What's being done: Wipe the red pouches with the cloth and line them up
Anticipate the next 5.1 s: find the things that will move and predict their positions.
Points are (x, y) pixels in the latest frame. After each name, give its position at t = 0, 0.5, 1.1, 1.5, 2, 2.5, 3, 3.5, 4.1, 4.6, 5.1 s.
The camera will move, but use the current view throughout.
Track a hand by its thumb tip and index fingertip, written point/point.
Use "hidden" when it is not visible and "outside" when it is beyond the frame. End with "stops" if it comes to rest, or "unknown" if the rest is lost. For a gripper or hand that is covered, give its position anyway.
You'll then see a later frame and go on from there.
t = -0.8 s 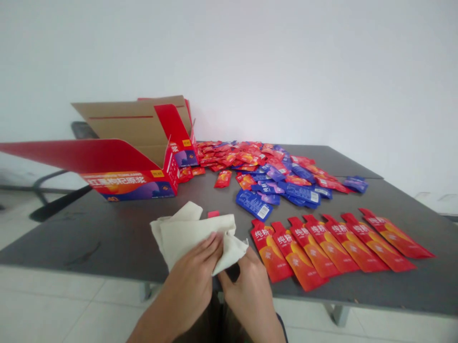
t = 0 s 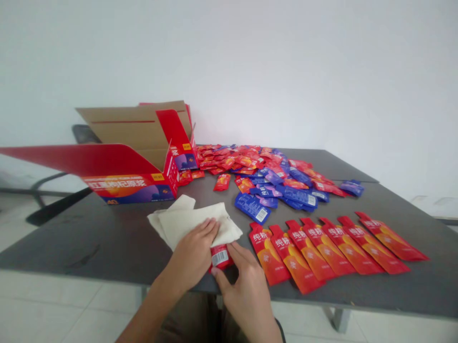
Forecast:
white cloth: (193, 224) (194, 226) (194, 243) (194, 235) (193, 236) (170, 219) (133, 232) stops
red pouch: (219, 251) (220, 253) (215, 243) (222, 260) (218, 248) (219, 244) (213, 233) (233, 245) (234, 244) (244, 241) (247, 251)
left hand: (204, 247)/(222, 226) (204, 251)/(221, 228) (204, 265)/(226, 239) (203, 258)/(224, 235) (204, 259)/(225, 234) (176, 238)/(192, 221) (147, 252)/(167, 230) (148, 252)/(167, 230) (148, 253)/(167, 230) (149, 253)/(167, 230) (148, 258)/(168, 234)
right hand: (221, 269)/(222, 247) (221, 269)/(221, 249) (224, 268)/(221, 250) (224, 268)/(221, 250) (224, 268)/(222, 250) (221, 268)/(228, 238) (216, 249)/(215, 227) (236, 243)/(232, 230) (223, 245)/(219, 232) (232, 241)/(226, 228) (201, 189)/(197, 182)

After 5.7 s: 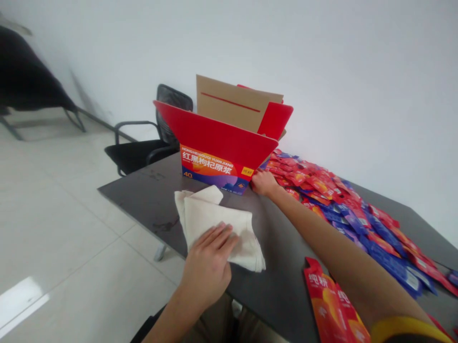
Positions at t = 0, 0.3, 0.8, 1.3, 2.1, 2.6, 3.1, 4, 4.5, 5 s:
white cloth: (217, 227) (217, 227) (217, 227) (217, 227) (240, 220) (252, 234) (251, 225) (248, 221) (250, 223) (253, 228)
red pouch: (254, 178) (255, 175) (256, 180) (269, 230) (276, 252) (279, 267) (282, 264) (282, 263) (285, 268) (285, 271)
left hand: (220, 259)/(240, 239) (220, 259)/(240, 238) (220, 258)/(240, 238) (218, 257)/(239, 239) (247, 235)/(259, 222) (264, 263)/(281, 253) (264, 252)/(280, 242) (260, 246)/(275, 235) (263, 251)/(280, 239) (266, 257)/(284, 247)
right hand: (252, 182)/(249, 175) (249, 179)/(249, 175) (259, 190)/(257, 188) (278, 255)/(271, 241) (272, 260)/(262, 219) (285, 288)/(271, 229) (288, 288)/(273, 224) (289, 290)/(272, 225) (290, 292)/(272, 228) (291, 294)/(272, 231)

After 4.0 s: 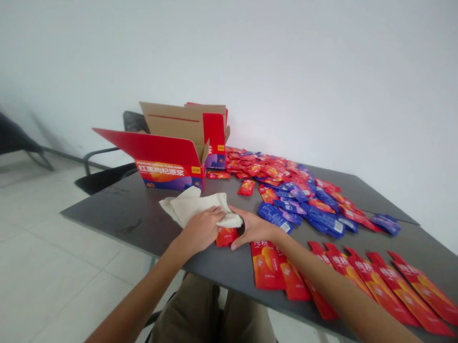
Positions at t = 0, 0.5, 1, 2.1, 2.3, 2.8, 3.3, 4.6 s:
white cloth: (200, 209) (201, 210) (204, 213) (206, 220) (203, 208) stops
left hand: (215, 227)/(229, 217) (217, 231)/(233, 219) (220, 235)/(236, 224) (221, 238)/(239, 228) (219, 228)/(234, 218) (219, 230)/(235, 219) (220, 232)/(235, 222) (219, 228)/(234, 217)

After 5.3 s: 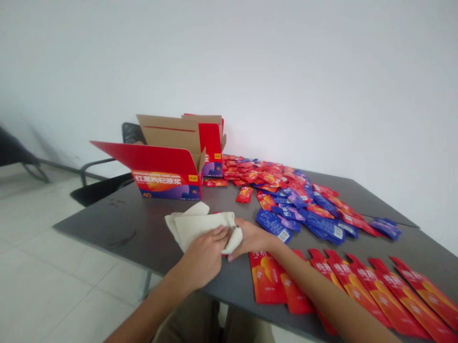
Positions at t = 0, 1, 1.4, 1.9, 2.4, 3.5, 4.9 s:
white cloth: (203, 227) (200, 218) (202, 221) (199, 217) (197, 217) (201, 231) (166, 231)
red pouch: hidden (225, 247) (226, 248) (224, 245) (224, 245) (222, 236) (222, 237)
left hand: (218, 249)/(235, 235) (217, 240)/(233, 229) (217, 243)/(234, 231) (215, 239)/(231, 226) (215, 238)/(230, 227) (217, 250)/(234, 236) (167, 255)/(186, 235)

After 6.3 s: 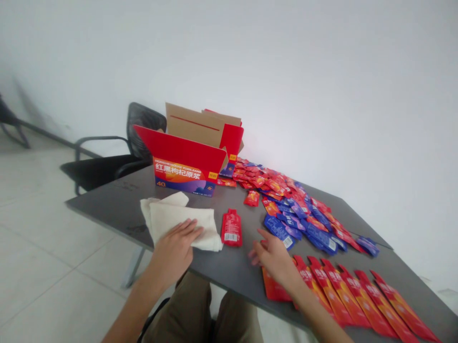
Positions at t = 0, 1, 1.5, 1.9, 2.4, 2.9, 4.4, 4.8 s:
white cloth: (179, 221) (216, 223) (219, 220) (216, 213) (215, 217) (215, 223) (213, 218) (212, 222)
red pouch: (231, 229) (237, 222) (235, 225) (232, 238) (231, 242) (233, 226) (232, 238) (234, 224)
left hand: (186, 245)/(204, 229) (218, 248)/(240, 236) (231, 238)/(247, 232) (224, 234)/(243, 227) (222, 237)/(240, 229) (221, 243)/(241, 233) (220, 239)/(237, 228) (221, 243)/(240, 231)
right hand: (253, 241)/(256, 227) (236, 250)/(231, 225) (236, 250)/(231, 220) (236, 247)/(231, 221) (237, 251)/(231, 221) (237, 253)/(231, 224) stops

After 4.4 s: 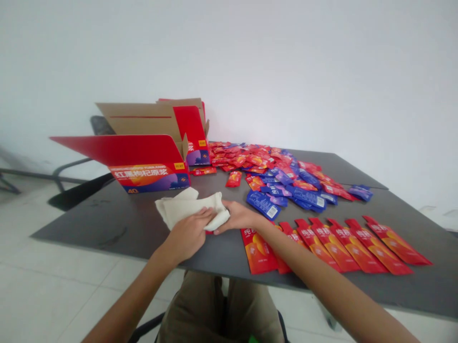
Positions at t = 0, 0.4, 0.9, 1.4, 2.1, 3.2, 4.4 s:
red pouch: (211, 225) (211, 211) (211, 227) (211, 227) (211, 211) (211, 227) (210, 212)

